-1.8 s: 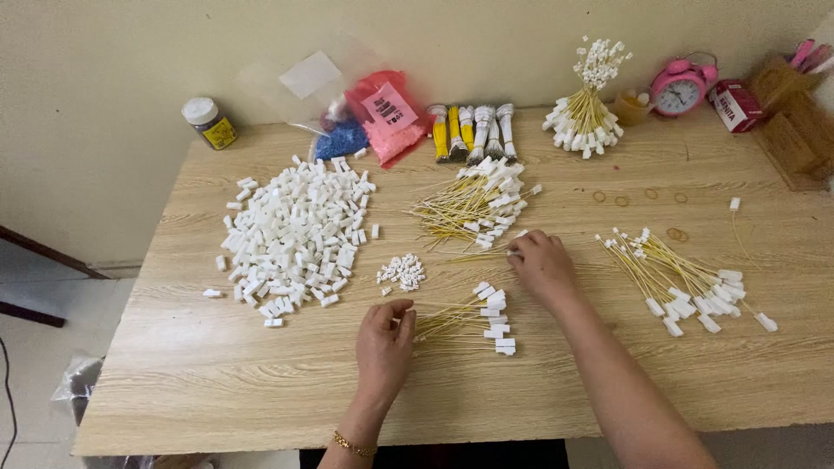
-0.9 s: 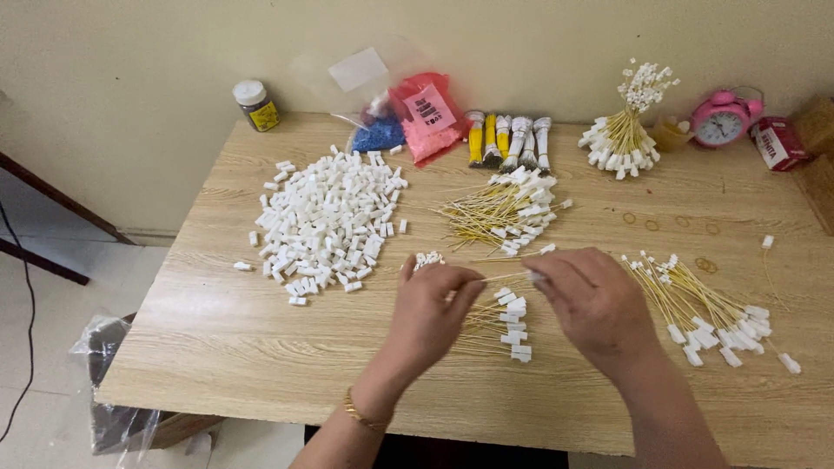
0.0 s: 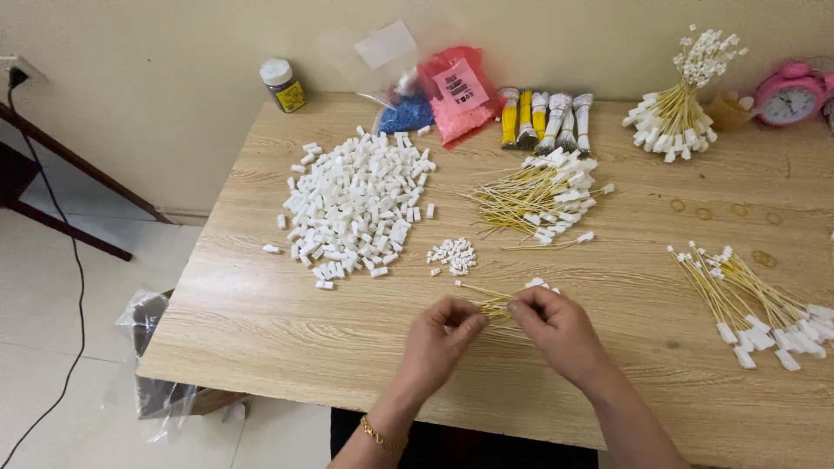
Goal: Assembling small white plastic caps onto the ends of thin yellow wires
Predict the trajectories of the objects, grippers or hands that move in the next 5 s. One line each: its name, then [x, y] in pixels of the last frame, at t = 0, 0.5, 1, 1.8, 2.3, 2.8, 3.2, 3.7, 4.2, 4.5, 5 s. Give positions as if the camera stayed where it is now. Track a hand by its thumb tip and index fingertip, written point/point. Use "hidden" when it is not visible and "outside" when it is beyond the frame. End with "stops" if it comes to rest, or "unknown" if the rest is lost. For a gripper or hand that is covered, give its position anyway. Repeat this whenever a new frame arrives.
yellow wire with white connector: [524, 306] [529, 316] [530, 297] [530, 301] [535, 307] [531, 301] [521, 301] [536, 300] [539, 295] [532, 303] [528, 302]
small white plastic cap: [434, 271] [429, 267] [479, 285] [487, 291] [494, 293] [490, 287] [482, 284] [493, 291] stops
left hand: [486, 321]/[484, 320] [438, 274]/[431, 274] [477, 288]/[474, 275] [478, 288]/[484, 279] [483, 292]/[488, 284] [484, 287]/[487, 282] [472, 284]/[477, 276] [482, 289]/[487, 283] [483, 285]/[490, 281] [488, 289]/[492, 281] [490, 290]/[495, 283]
right hand: [513, 308]/[511, 314] [516, 308]/[514, 308] [510, 300]/[507, 300] [515, 303]/[509, 301] [522, 297]/[516, 300] [510, 304]/[501, 293] [505, 329]/[491, 318] [518, 297]/[518, 294] [512, 295]/[520, 297] [519, 295]/[525, 304] [517, 295]/[523, 304]

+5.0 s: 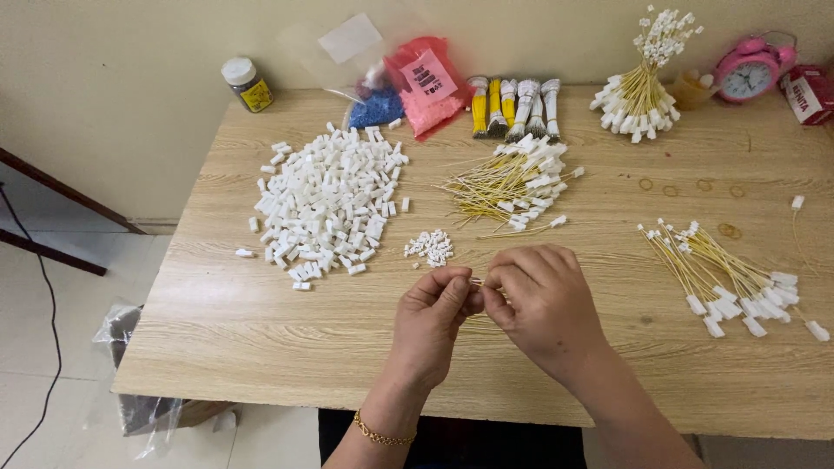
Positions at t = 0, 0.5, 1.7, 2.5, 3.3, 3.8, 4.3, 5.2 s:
yellow wire with white connector: [502, 288] [494, 290] [483, 283] hidden hidden hidden hidden hidden
yellow wire with white connector: [521, 232] [521, 232] [517, 234] [518, 273] [487, 314] [501, 286] [499, 283] [505, 288]
small white plastic cap: [472, 280] [471, 283] [438, 274] hidden hidden hidden hidden hidden
small white plastic cap: [416, 266] [416, 266] [416, 266] [416, 266] [416, 266] [418, 264] [420, 262] [457, 280]
left hand: [464, 278]/[469, 271] [464, 283]/[468, 281] [441, 295]/[444, 287] [477, 285]/[476, 282] [471, 318]/[467, 320] [434, 284]/[422, 273] [429, 268]/[424, 267] [445, 278]/[457, 270]
right hand: [488, 281]/[494, 290] [476, 289]/[484, 288] [560, 230]/[553, 213] [565, 268]/[562, 258] [474, 311]/[473, 316] [486, 276]/[484, 277] [478, 278]/[473, 278] [477, 284]/[478, 293]

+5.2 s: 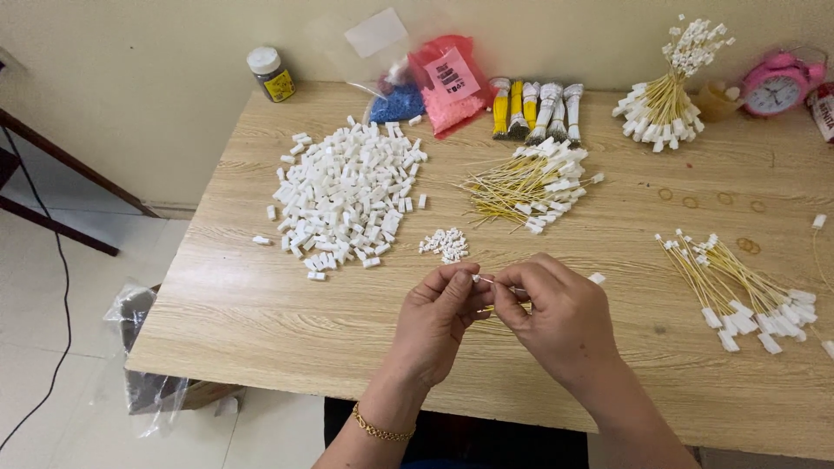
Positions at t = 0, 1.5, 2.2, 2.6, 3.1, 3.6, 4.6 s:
yellow wire with white connector: [524, 288] [524, 290] [521, 289] [517, 282] [494, 281] hidden hidden
yellow wire with white connector: hidden hidden hidden hidden [505, 214] [518, 214] [518, 293]
small white plastic cap: [476, 278] [478, 280] [479, 280] [470, 277] [456, 278] hidden hidden
left hand: [464, 275]/[475, 268] [468, 277]/[473, 276] [470, 279]/[476, 275] [462, 275]/[468, 271] [454, 285]/[454, 275] [452, 267]/[453, 253] [479, 304]/[480, 307]
right hand: [498, 281]/[499, 291] [501, 285]/[503, 284] [496, 280]/[498, 282] [481, 279]/[486, 278] [530, 233]/[544, 226] [554, 222]/[550, 217] [488, 297]/[483, 297]

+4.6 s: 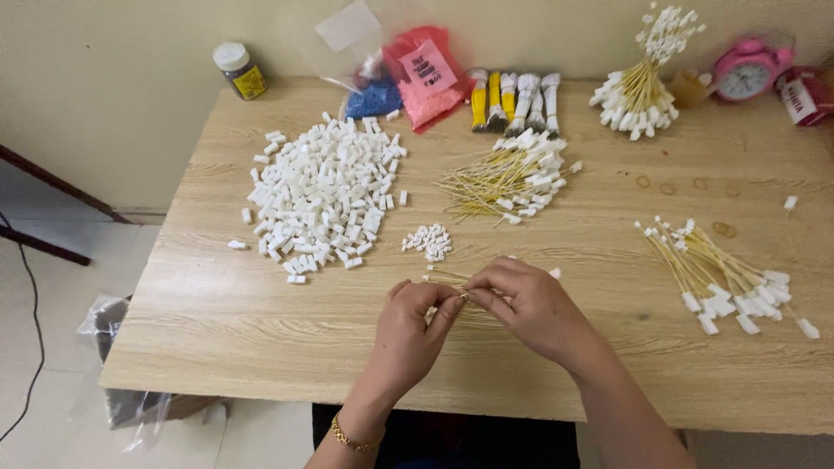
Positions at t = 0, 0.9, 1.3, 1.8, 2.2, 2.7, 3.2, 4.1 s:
small white plastic cap: hidden hidden hidden hidden hidden [450, 258] [458, 273] [461, 276]
left hand: [462, 299]/[463, 302] [430, 262]/[424, 259] [444, 262]/[441, 257] [436, 255]/[433, 253] [434, 255]/[429, 255] [442, 256]/[452, 246] [449, 272]/[461, 267] [450, 269]/[456, 275]
right hand: [470, 292]/[466, 292] [484, 286]/[485, 285] [483, 285]/[483, 284] [483, 288]/[483, 285] [480, 290]/[480, 288] [481, 283]/[482, 280] [486, 286]/[484, 288] [481, 283]/[476, 280]

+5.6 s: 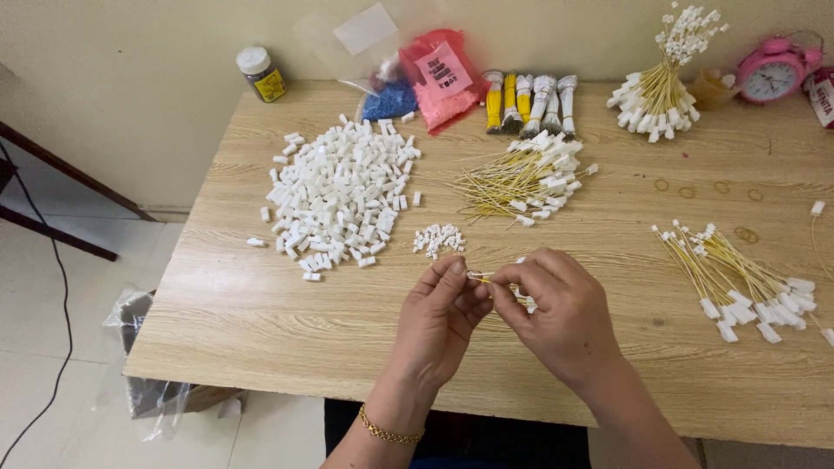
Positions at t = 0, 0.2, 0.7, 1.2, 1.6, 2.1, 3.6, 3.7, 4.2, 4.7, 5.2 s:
yellow wire with white connector: [513, 288] [514, 288] [514, 290] [509, 289] [482, 276] [484, 274] hidden hidden hidden hidden hidden
yellow wire with white connector: hidden hidden hidden hidden [497, 206] [497, 211] [504, 307] [513, 296] [515, 297] [509, 301] [521, 300]
left hand: [458, 266]/[461, 263] [461, 269]/[464, 265] [464, 270]/[464, 264] [471, 278]/[465, 273] [461, 285]/[464, 282] [446, 279]/[448, 272] [474, 315]/[473, 317] [471, 313]/[467, 310] [446, 265]/[433, 262] [434, 260]/[430, 259] [460, 275]/[462, 268]
right hand: [498, 279]/[497, 288] [501, 278]/[501, 287] [501, 279]/[504, 289] [490, 283]/[495, 290] [499, 262]/[503, 263] [516, 228]/[523, 226] [493, 307]/[491, 310] [499, 295]/[497, 298] [499, 297]/[501, 302] [491, 303]/[487, 297] [500, 303]/[498, 295]

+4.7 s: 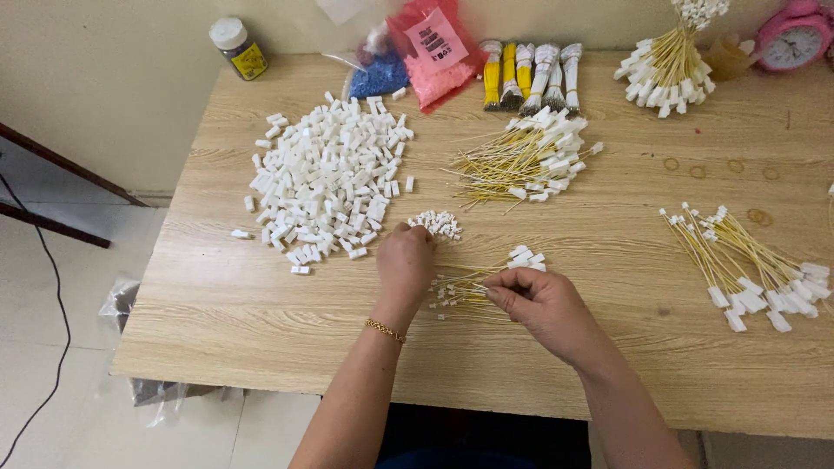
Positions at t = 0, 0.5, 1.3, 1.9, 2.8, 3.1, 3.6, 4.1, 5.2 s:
yellow wire with white connector: [508, 292] [520, 292] [515, 297] [517, 298] [491, 279] [495, 291] [506, 289] [509, 284] [494, 276]
left hand: [430, 245]/[426, 245] [457, 264]/[459, 256] [457, 288]/[467, 276] [463, 290]/[467, 278] [454, 278]/[459, 271] [452, 278]/[457, 268] [460, 281]/[465, 271] [465, 281]/[470, 271] [456, 276]/[461, 267]
right hand: [490, 293]/[485, 287] [499, 294]/[496, 286] [490, 297]/[496, 303] [492, 295]/[498, 302] [490, 273]/[481, 268] [505, 287]/[486, 292] [483, 280]/[491, 289] [484, 276]/[494, 291] [471, 266]/[481, 279]

